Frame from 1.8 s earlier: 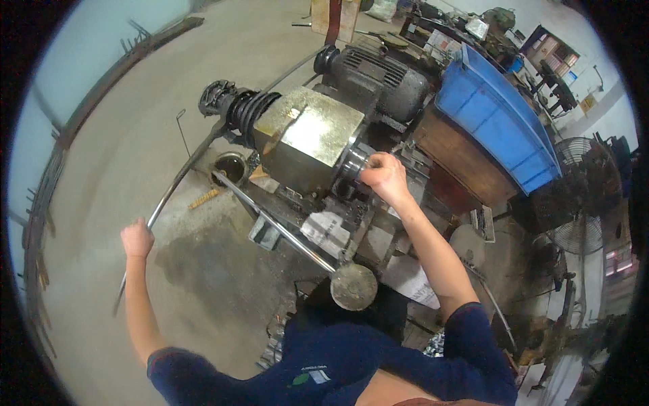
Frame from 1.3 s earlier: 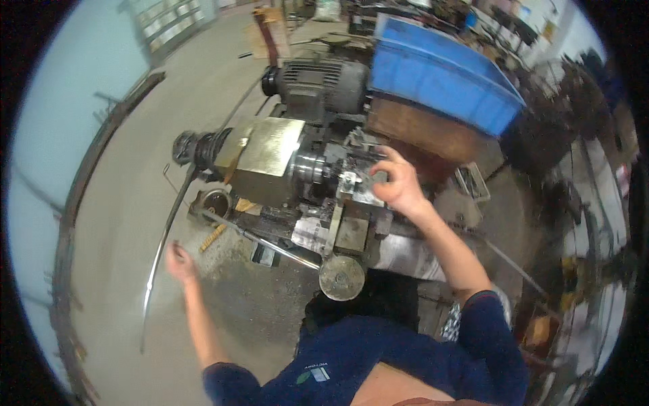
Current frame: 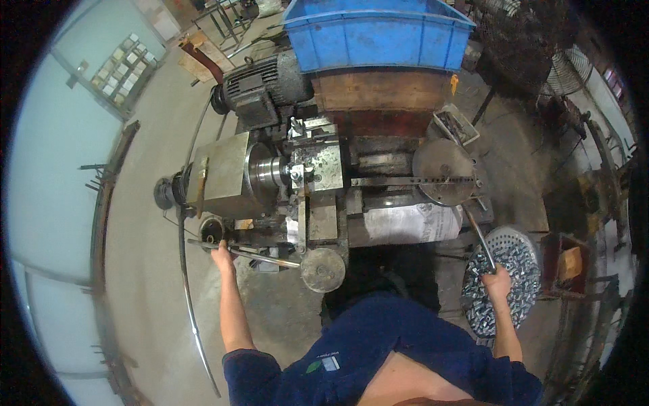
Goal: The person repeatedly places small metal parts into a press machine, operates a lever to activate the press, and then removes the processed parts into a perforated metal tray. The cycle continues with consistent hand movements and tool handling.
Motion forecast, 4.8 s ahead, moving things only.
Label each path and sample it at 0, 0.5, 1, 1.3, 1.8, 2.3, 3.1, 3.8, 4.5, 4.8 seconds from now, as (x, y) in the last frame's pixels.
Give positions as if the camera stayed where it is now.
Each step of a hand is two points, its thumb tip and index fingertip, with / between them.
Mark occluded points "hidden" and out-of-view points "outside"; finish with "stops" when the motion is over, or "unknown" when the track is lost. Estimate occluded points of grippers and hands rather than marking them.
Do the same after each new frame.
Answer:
straight steel lever on large disc: (490, 259) (495, 255) (521, 194) stops
small shiny metal fitting: (283, 171) (283, 171) (283, 171) (283, 171) (283, 171) hidden hidden (308, 189) (348, 223) (351, 223)
left hand: (222, 239)/(223, 239) (222, 243)/(224, 244) (222, 253)/(228, 256) (262, 262)/(251, 263) (263, 268)/(253, 265) (183, 300)/(177, 299) (202, 313)/(198, 315) (215, 286)/(204, 279) (341, 219)/(344, 204) (339, 223)/(342, 208)
right hand: (487, 277)/(491, 271) (492, 269)/(500, 259) (493, 204)/(507, 181) (464, 252)/(468, 236) (460, 208)/(460, 192) (288, 182)/(286, 176) (284, 188)/(287, 178) (310, 194)/(308, 187) (366, 250)/(354, 241) (368, 247)/(354, 235)

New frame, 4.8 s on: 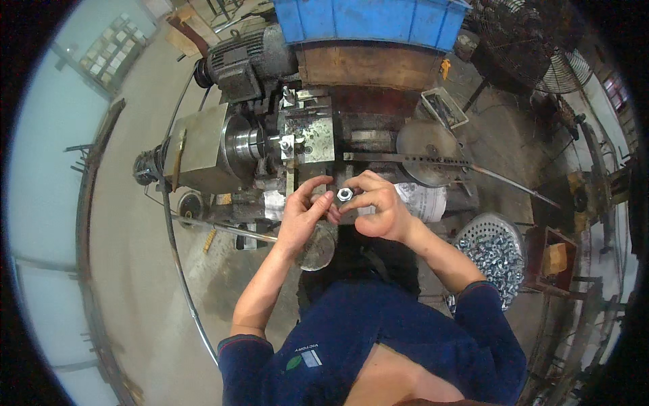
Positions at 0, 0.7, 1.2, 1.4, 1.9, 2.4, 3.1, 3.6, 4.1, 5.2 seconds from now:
long curved steel lever: (176, 262) (176, 262) (176, 262) (176, 262) (176, 262) (176, 262) (176, 262) (170, 260) (159, 263) (161, 262)
small shiny metal fitting: (345, 195) (354, 182) outside hidden hidden hidden hidden hidden hidden hidden
small shiny metal fitting: hidden hidden hidden hidden hidden hidden (400, 165) (273, 138) hidden (275, 142)
left hand: (331, 195)/(333, 180) (312, 203)/(312, 187) (260, 206)/(256, 195) (260, 216)/(257, 206) (260, 212)/(256, 206) (258, 211)/(253, 205) (217, 216)/(213, 206) (200, 291)/(190, 290) (171, 292)/(168, 292) (229, 240)/(225, 234)
right hand: (361, 222)/(346, 208) (368, 208)/(350, 194) outside (446, 57)/(439, 35) (483, 250)/(485, 243) (475, 244)/(478, 241) (420, 188)/(399, 177) (278, 152)/(279, 145) (271, 146)/(275, 139) (496, 187)/(499, 172)

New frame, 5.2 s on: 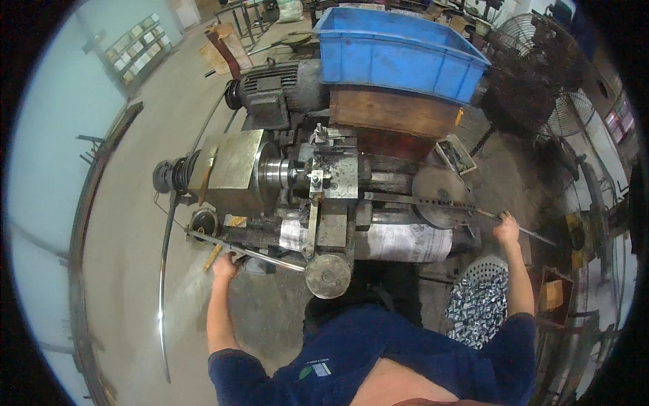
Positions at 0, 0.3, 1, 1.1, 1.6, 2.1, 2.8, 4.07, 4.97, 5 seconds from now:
long curved steel lever: (163, 269) (163, 269) (163, 269) (163, 269) (163, 269) (163, 269) (163, 269) (186, 262) (194, 231) (194, 231)
straight steel lever on large disc: (517, 227) (514, 237) (477, 280) (476, 278) (520, 224) stops
left hand: (237, 262)/(233, 256) (205, 238)/(209, 243) (219, 235)/(217, 235) (219, 236)/(218, 236) (222, 230)/(222, 233) (252, 264)/(240, 263) (225, 263)/(220, 256) (202, 295)/(196, 297) (188, 273)/(189, 271) (187, 274)/(189, 271)
right hand: (497, 228)/(500, 214) (503, 238)/(508, 231) (469, 289)/(478, 284) (469, 289)/(477, 282) (503, 223)/(515, 210) (456, 273)/(460, 262) (424, 195)/(416, 172) (312, 183)/(313, 175) (504, 226)/(505, 217) (504, 242)/(506, 235)

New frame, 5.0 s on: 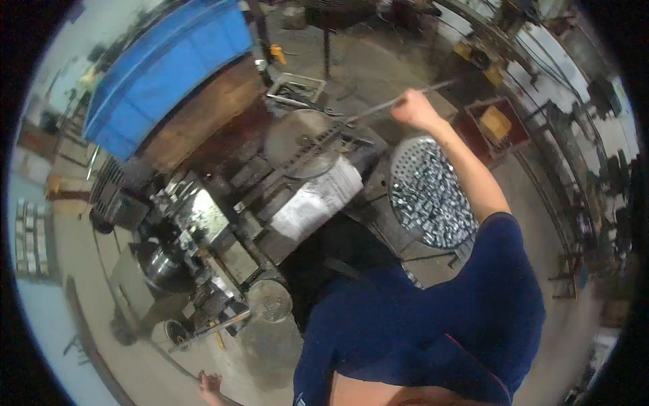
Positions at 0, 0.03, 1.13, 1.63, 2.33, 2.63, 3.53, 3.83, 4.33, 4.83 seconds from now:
long curved steel lever: (154, 350) (154, 350) (154, 350) (154, 350) (154, 350) (154, 350) (178, 371) (181, 369) (190, 374) (190, 386)
left hand: (200, 371)/(200, 368) (200, 372)/(199, 368) (196, 368)/(196, 366) (197, 365)/(198, 363) (198, 367)/(200, 366) (198, 366)/(198, 364) (202, 368)/(202, 365) (202, 365)/(203, 363) (227, 381)/(223, 386) (206, 402)/(206, 403)
right hand: (394, 115)/(390, 105) (409, 127)/(406, 119) (411, 181)/(414, 175) (406, 170)/(408, 170) (404, 168)/(410, 162) (405, 170)/(413, 161) (201, 245)/(189, 238) (196, 242)/(189, 234) (175, 243)/(176, 233) (176, 245)/(177, 236)

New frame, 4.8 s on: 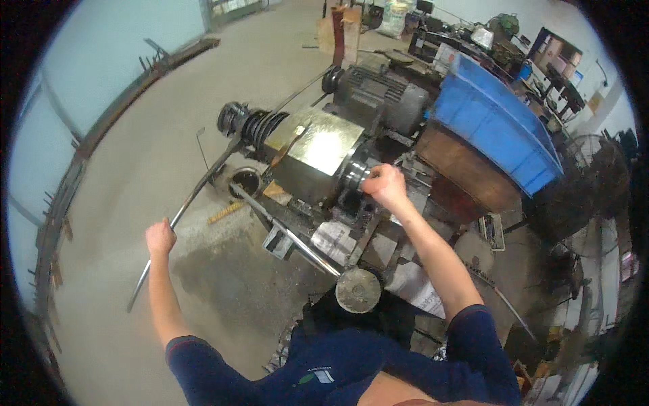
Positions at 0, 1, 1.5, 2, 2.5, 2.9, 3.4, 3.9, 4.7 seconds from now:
long curved steel lever: (182, 209) (191, 187) (193, 209) stops
chrome lever with round hub: (289, 234) (289, 234) (289, 234) (286, 232) (276, 233) (279, 233) (288, 234) stops
straight steel lever on large disc: (513, 310) (513, 310) (513, 310) (509, 317) (464, 355) (462, 354) (511, 314) stops
left hand: (165, 228)/(164, 228) (175, 210)/(170, 205) (257, 240)/(255, 234) (244, 204)/(241, 205) (247, 197)/(242, 192) (252, 200)/(248, 197) (259, 202)/(255, 201) (266, 240)/(255, 234) (251, 238)/(247, 242)
right hand: (368, 184)/(371, 180) (380, 189)/(381, 183) (478, 283)/(479, 278) (504, 315)/(509, 311) (458, 355)/(464, 354) (454, 355)/(463, 352) (505, 312)/(516, 304) (460, 330)/(469, 321) (469, 261)/(470, 240)

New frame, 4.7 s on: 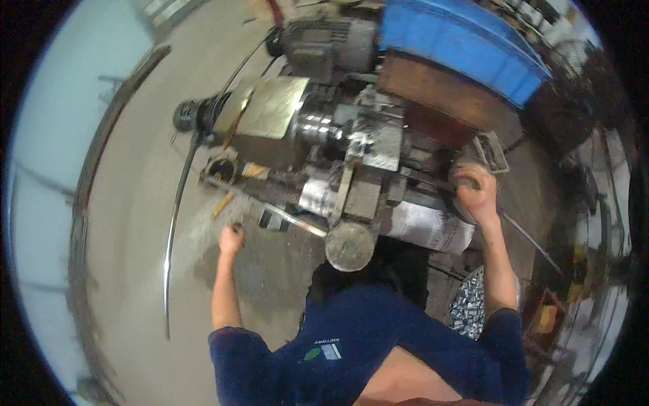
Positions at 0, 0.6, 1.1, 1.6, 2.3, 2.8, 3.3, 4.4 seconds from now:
long curved steel lever: (174, 213) (164, 222) (176, 215) (193, 225) (205, 168) stops
small shiny metal fitting: hidden hidden hidden hidden hidden (469, 285) (471, 275) (434, 240)
left hand: (243, 226)/(241, 230) (169, 243)/(162, 243) (182, 251)/(175, 251) (205, 253)/(198, 252) (196, 223)/(197, 220) (194, 212)/(194, 211) (191, 216)/(192, 214) (435, 238)/(427, 240)
right hand: (464, 188)/(458, 165) (346, 148)/(338, 136) (332, 152)/(332, 144) (370, 127)/(370, 119) (525, 186)/(525, 172) (467, 294)/(470, 291) (466, 281)/(467, 276) (428, 264)/(431, 253)

